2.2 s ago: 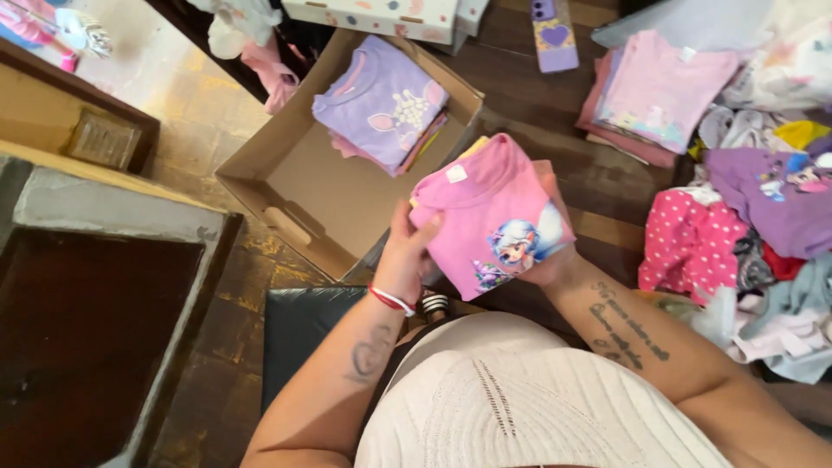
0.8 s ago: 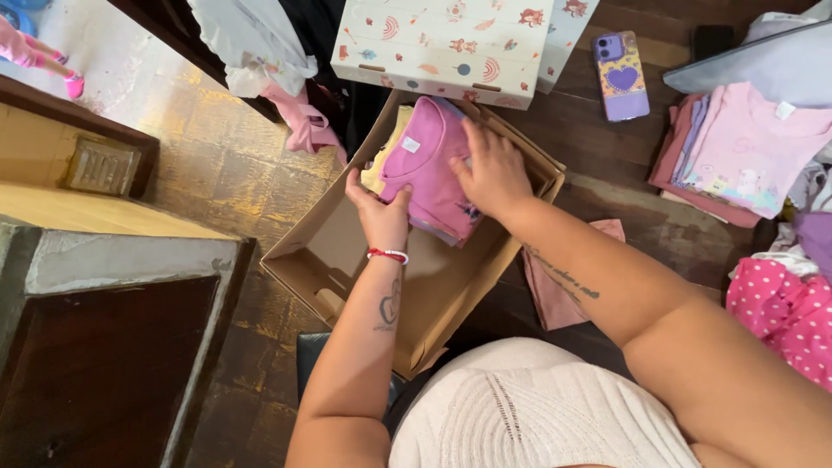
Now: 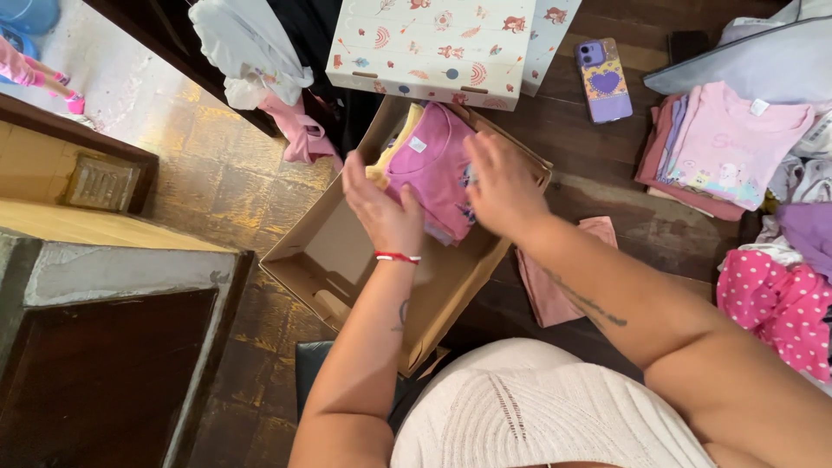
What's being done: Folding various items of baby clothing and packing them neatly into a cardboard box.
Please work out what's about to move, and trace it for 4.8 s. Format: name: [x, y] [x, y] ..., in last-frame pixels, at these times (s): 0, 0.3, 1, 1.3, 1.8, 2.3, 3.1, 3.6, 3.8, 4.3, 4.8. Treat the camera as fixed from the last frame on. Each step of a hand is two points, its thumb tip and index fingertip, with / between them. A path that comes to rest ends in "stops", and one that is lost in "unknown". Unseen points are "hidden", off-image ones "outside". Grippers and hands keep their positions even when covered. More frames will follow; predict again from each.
folded peach shirt: [562, 276] [562, 276] [562, 276] [562, 276] [563, 265] [578, 262] [704, 150] [717, 153] stops
pale floral baby top with lace collar: [803, 178] [803, 178] [803, 178] [803, 178] [803, 178] [803, 178] [803, 178] [795, 171] [776, 182] outside outside
left hand: [406, 190]/[355, 156] [458, 171]/[438, 139] [459, 174]/[436, 136] [459, 173]/[437, 132] [520, 204]/[530, 173] [539, 281]/[531, 278] [659, 160]/[639, 159] [656, 158]/[639, 134] [634, 193]/[623, 171] [661, 242]/[667, 233] [670, 281]/[670, 263]
right hand: [472, 187]/[466, 140] [441, 234]/[445, 171] [441, 234]/[444, 163] [551, 240]/[558, 207] [587, 299]/[624, 270] [624, 265]/[614, 266] [744, 190]/[736, 196] [799, 190]/outside [785, 205]/[816, 196] outside outside

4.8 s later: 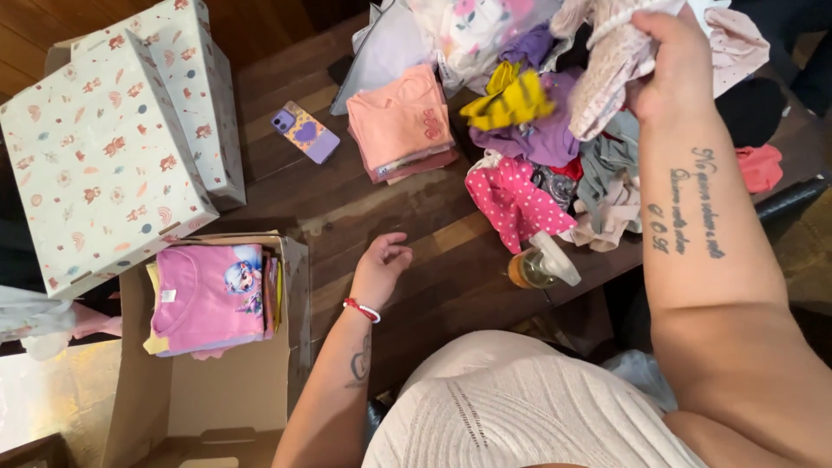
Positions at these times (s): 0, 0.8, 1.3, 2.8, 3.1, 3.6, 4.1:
pale floral baby top with lace collar: [611, 58] [420, 290] [394, 284] [398, 288] [398, 288] [400, 287] [406, 280]
spray bottle with orange label: [539, 265] [539, 265] [539, 265] [532, 264] [505, 272] [492, 267] [476, 239]
left hand: [408, 253]/[406, 238] [375, 300]/[374, 289] [372, 331]/[356, 328] [348, 311]/[317, 298] [344, 325]/[322, 315] [360, 338]/[347, 337] [384, 312]/[369, 317]
right hand: [636, 23]/[653, 6] [434, 254]/[439, 251] [436, 280]/[455, 257] [521, 287]/[535, 238] [496, 285]/[480, 259] [488, 280]/[474, 254] [484, 260]/[494, 218]

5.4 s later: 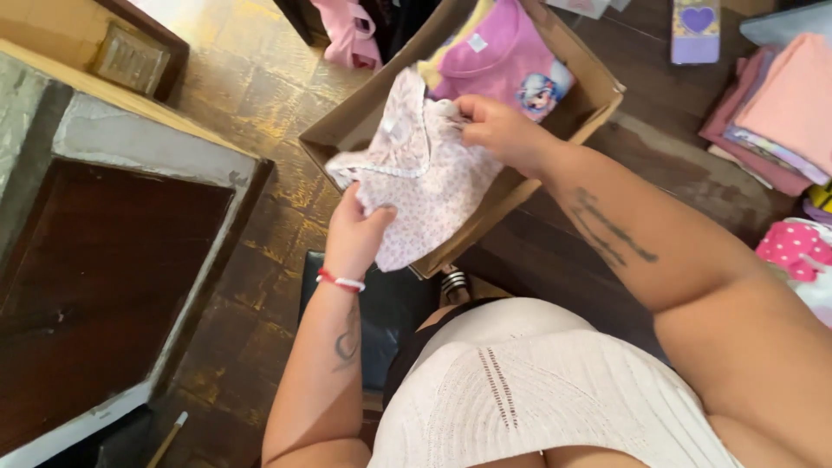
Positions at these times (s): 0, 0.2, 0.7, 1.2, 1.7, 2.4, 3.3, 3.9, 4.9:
pale floral baby top with lace collar: [416, 175] [403, 161] [386, 153] [391, 149] [408, 177] stops
spray bottle with orange label: [813, 296] [813, 296] [813, 296] [813, 296] [813, 296] [813, 296] outside outside outside
yellow jersey with black stripes: [820, 198] [820, 198] [820, 198] [820, 198] [820, 198] [820, 198] [820, 198] [820, 198] outside
left hand: [396, 213]/[382, 184] [385, 197]/[369, 179] [337, 215]/[316, 185] [395, 246]/[362, 196] [418, 235]/[392, 186] [698, 314]/[712, 249] outside outside outside
right hand: [470, 146]/[443, 120] [436, 136]/[412, 117] [419, 202]/[406, 181] [376, 208]/[383, 150] [432, 192]/[430, 187] [768, 357]/[742, 344] outside outside outside

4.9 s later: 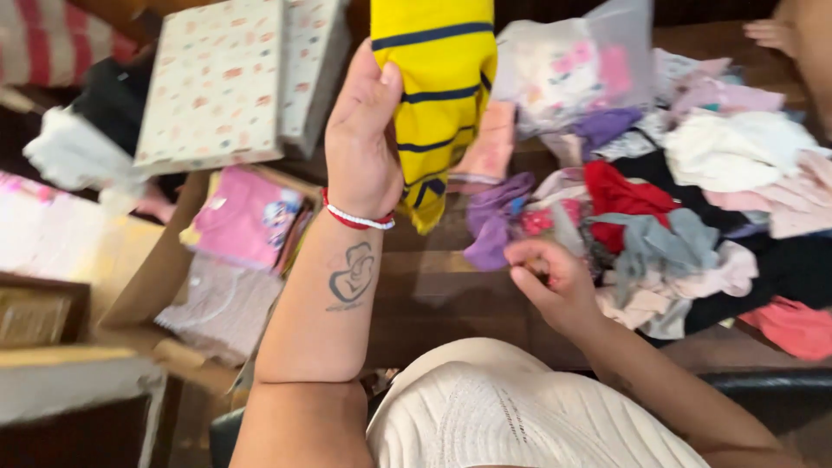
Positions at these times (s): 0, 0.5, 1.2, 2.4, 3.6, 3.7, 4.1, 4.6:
yellow jersey with black stripes: [433, 85] [375, 273] [417, 297] [375, 314] [372, 186] [359, 182] [358, 186] [370, 180]
left hand: [392, 69]/[416, 27] [311, 216]/[309, 201] [381, 353]/[386, 353] [357, 289]/[372, 275] [224, 194]/[236, 189] [209, 193]/[221, 186] [206, 160]/[219, 163] [313, 142]/[314, 143]
right hand: [516, 270]/[513, 254] [427, 248]/[419, 231] [456, 308]/[462, 290] [403, 303]/[400, 290] [483, 130]/[478, 128] [486, 130]/[482, 124] [468, 102]/[438, 108] [400, 124]/[375, 103]

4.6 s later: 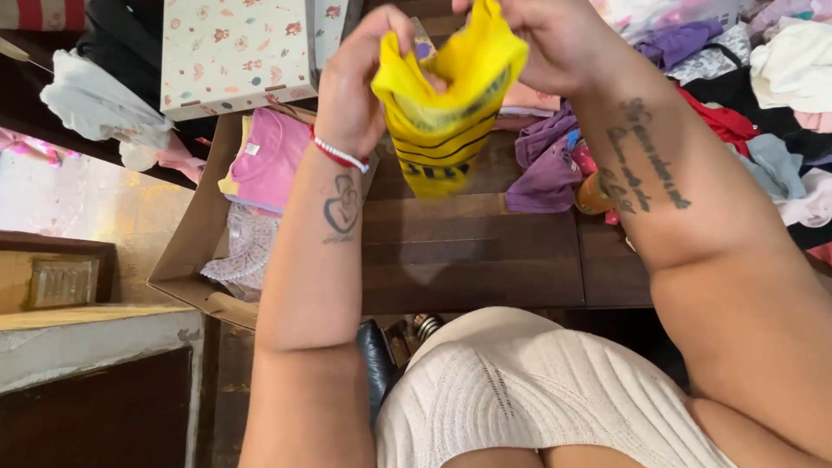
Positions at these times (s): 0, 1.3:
yellow jersey with black stripes: [445, 104] [453, 223]
left hand: [401, 53]/[404, 54] [429, 233]/[421, 234]
right hand: [491, 30]/[462, 5] [482, 215]/[492, 215]

